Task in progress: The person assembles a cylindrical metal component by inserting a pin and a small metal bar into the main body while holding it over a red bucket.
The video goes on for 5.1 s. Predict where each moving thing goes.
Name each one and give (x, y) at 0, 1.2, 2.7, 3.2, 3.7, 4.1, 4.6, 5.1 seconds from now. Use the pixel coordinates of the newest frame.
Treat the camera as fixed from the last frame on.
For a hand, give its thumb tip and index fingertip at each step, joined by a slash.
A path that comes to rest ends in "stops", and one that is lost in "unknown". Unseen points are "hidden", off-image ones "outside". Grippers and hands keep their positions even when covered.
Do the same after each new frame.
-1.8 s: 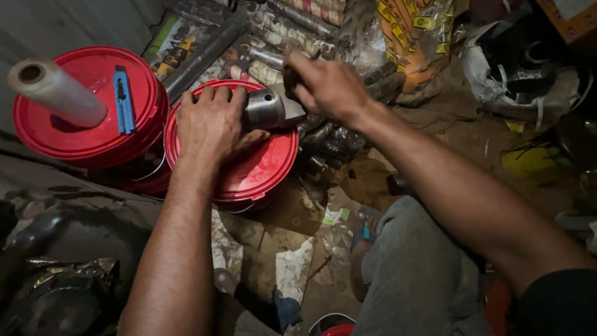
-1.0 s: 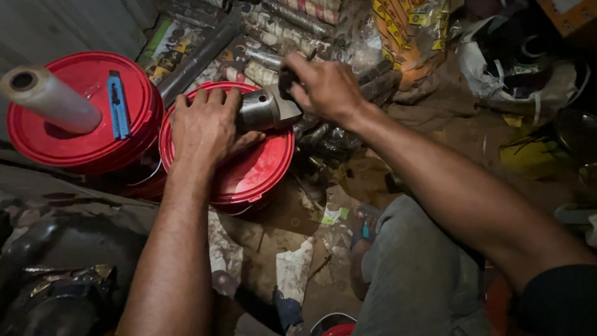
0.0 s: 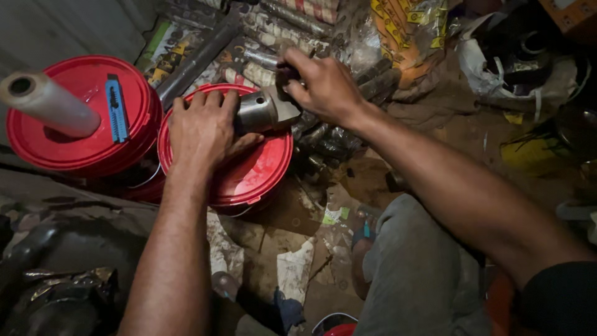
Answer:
right hand: (295, 78)/(288, 64) (292, 77)/(286, 65) (297, 73)/(290, 60) (294, 66)/(288, 57) (299, 76)/(290, 62) (297, 83)/(285, 64) (295, 83)/(288, 67) (283, 82)/(264, 52)

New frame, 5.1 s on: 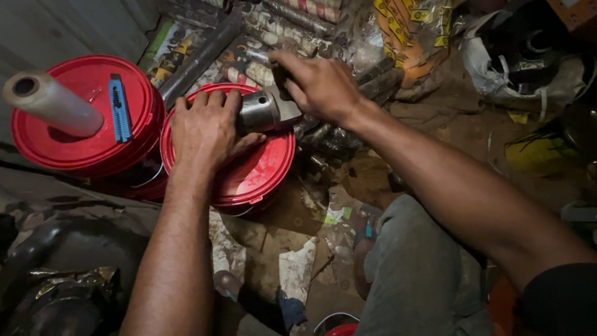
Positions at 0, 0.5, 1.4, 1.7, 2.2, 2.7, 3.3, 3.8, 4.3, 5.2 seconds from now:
right hand: (286, 81)/(267, 51) (289, 77)/(274, 55) (296, 84)/(285, 62) (296, 87)/(282, 63) (294, 86)/(288, 68) (295, 82)/(287, 73) (297, 86)/(286, 71) (301, 75)/(285, 58) (299, 79)/(284, 55) (297, 92)/(285, 67)

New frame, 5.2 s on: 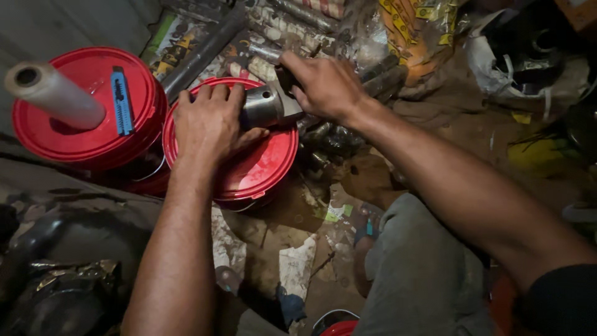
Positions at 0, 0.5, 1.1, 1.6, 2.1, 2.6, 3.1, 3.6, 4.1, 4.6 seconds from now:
right hand: (300, 89)/(288, 63) (303, 85)/(298, 72) (303, 77)/(298, 66) (298, 71)/(295, 61) (303, 76)/(295, 62) (298, 75)/(291, 61) (302, 75)/(288, 52) (300, 78)/(289, 58) (302, 83)/(291, 69) (302, 76)/(295, 71)

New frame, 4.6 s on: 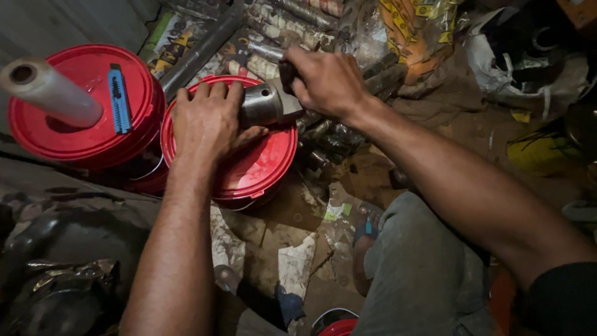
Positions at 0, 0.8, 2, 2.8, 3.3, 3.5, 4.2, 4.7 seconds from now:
left hand: (263, 136)/(237, 78) (262, 136)/(236, 87) (263, 136)/(236, 84) (263, 137)/(236, 85) (264, 137)/(237, 84) (262, 136)/(234, 87) stops
right hand: (303, 73)/(296, 67) (304, 69)/(298, 59) (300, 76)/(294, 59) (306, 78)/(295, 61) (304, 76)/(296, 64) (302, 75)/(295, 61) (302, 73)/(294, 59) (299, 65)/(281, 34)

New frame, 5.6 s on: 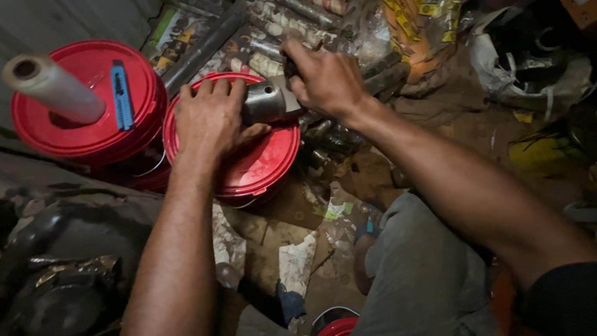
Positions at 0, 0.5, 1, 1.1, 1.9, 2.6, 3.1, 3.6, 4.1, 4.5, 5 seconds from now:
right hand: (305, 74)/(292, 53) (303, 77)/(291, 58) (306, 82)/(297, 63) (302, 79)/(294, 62) (309, 74)/(300, 58) (312, 77)/(302, 60) (310, 78)/(300, 64) (308, 74)/(305, 62) (309, 69)/(299, 60) (309, 76)/(300, 66) (304, 81)/(290, 67)

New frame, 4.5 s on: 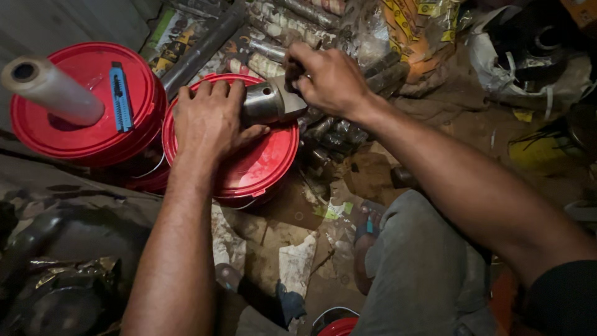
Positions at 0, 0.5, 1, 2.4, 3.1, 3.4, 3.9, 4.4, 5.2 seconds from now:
right hand: (307, 76)/(299, 66) (303, 81)/(288, 68) (305, 77)/(290, 57) (306, 77)/(298, 67) (299, 79)/(301, 64) (305, 69)/(300, 63) (302, 69)/(301, 60) (304, 72)/(299, 62) (305, 72)/(295, 60)

